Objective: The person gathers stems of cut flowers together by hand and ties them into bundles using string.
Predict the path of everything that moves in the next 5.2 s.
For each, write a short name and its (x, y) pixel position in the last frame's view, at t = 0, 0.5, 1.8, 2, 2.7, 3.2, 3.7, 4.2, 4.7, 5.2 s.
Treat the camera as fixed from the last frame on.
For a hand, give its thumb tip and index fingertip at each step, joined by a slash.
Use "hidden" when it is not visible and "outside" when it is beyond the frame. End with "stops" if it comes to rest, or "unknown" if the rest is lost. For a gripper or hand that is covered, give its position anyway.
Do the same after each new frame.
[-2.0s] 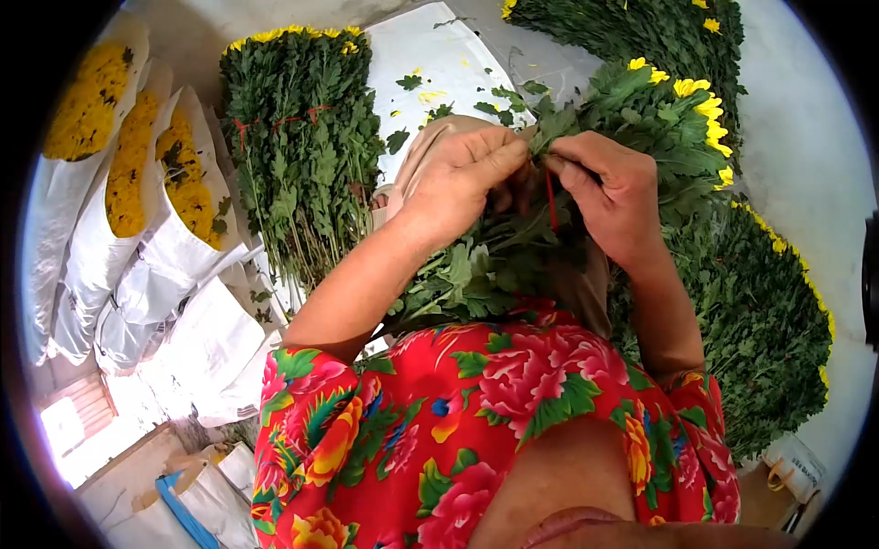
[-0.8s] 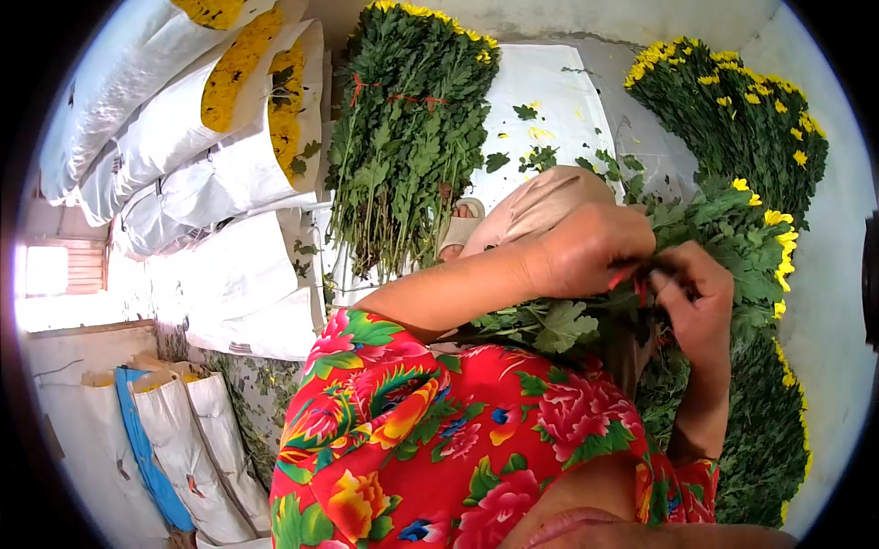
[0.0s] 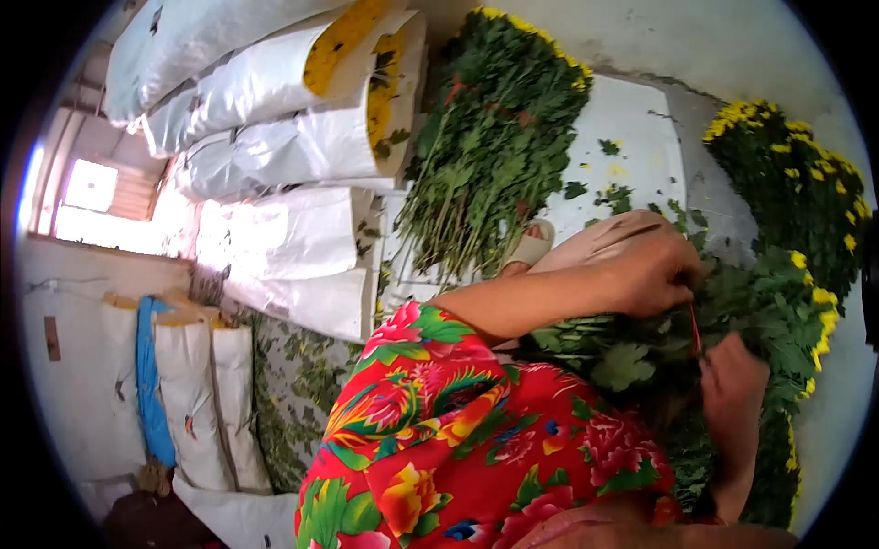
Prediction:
bundle of yellow chrysanthemums: (700, 329) (713, 326) (708, 327) (713, 330) (741, 314) (742, 308) hidden hidden hidden hidden
piece of red string: (694, 327) hidden hidden hidden (713, 306) (696, 313) hidden hidden hidden hidden
left hand: (684, 302)/(685, 291) (719, 294)/(706, 311) (699, 321)/(698, 310) (705, 329)/(706, 317) (692, 293)/(704, 291) (670, 361)/(727, 302) unknown
right hand: (711, 363)/(714, 360) (717, 354)/(713, 366) (718, 351)/(719, 334) (729, 314)/(736, 307) (727, 333)/(735, 324) (621, 398)/(627, 380) unknown

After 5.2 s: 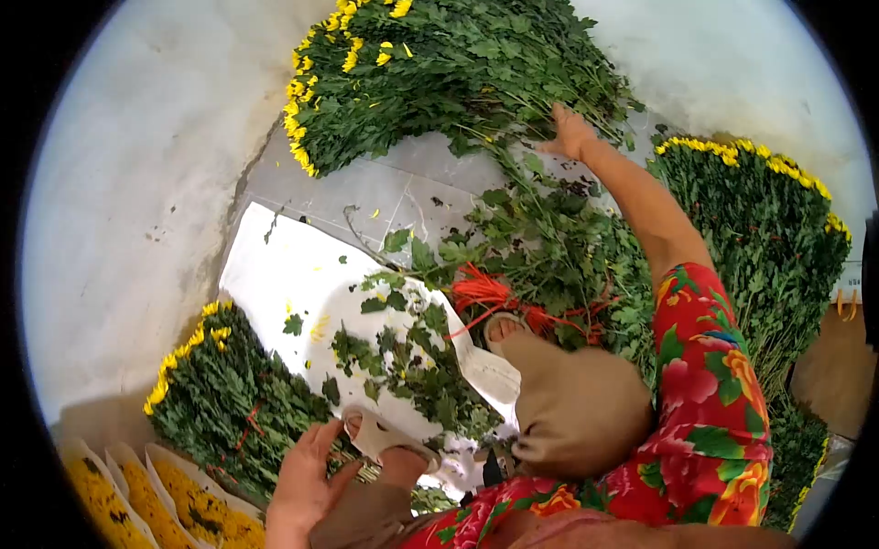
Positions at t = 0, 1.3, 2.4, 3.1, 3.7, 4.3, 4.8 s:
bunch of yellow chrysanthemum stems: hidden hidden hidden hidden (400, 299) (408, 310) (401, 327)
left hand: (361, 466)/(341, 422) (297, 413)/(289, 406) (310, 427)/(298, 404) (409, 399)/(401, 382) (378, 294)/(393, 280) (413, 318)/(414, 310) (407, 324)/(418, 313)
right hand: (539, 152)/(555, 115) (523, 58)/(539, 28) (483, 222)/(467, 176) (463, 154)/(451, 138) (493, 294)/(476, 276) (479, 308)/(468, 287) (473, 339)/(451, 324)

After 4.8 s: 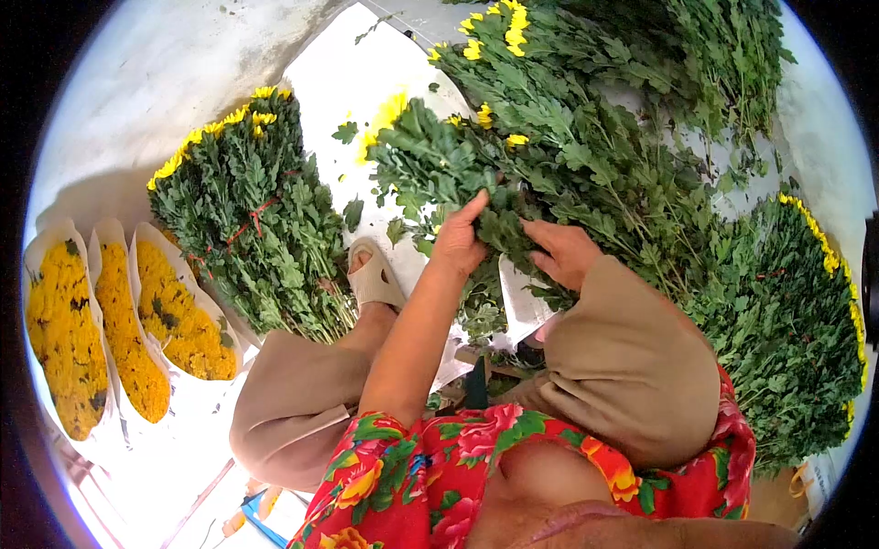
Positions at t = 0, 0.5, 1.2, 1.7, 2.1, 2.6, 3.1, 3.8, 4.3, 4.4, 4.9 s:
bunch of yellow chrysanthemum stems: (474, 189) (464, 197) (467, 184) (472, 191) (455, 184) (458, 180) (444, 222) (444, 235) (425, 183) (424, 178) (443, 188)
loose yellow chrysanthemum stem: hidden hidden hidden hidden hidden hidden (527, 175) (508, 192) (454, 164) (445, 167) hidden
left hand: (483, 189)/(500, 184) (473, 193)/(488, 183) (484, 190)/(501, 187) (479, 191)/(500, 187) (465, 185)/(482, 180) (468, 190)/(487, 182) (448, 217)/(462, 208) (437, 229)/(453, 222) (431, 188)/(462, 174) (430, 187)/(462, 169) (445, 185)/(465, 180)
right hand: (541, 244)/(529, 215) (601, 189)/(599, 165) (551, 239)/(532, 215) (572, 165)/(571, 145) (584, 191)/(582, 168) (570, 251)/(549, 221) (600, 205)/(597, 158) (544, 232)/(554, 212) (540, 219)/(518, 179) (531, 222)/(499, 186) (590, 141)/(588, 118)

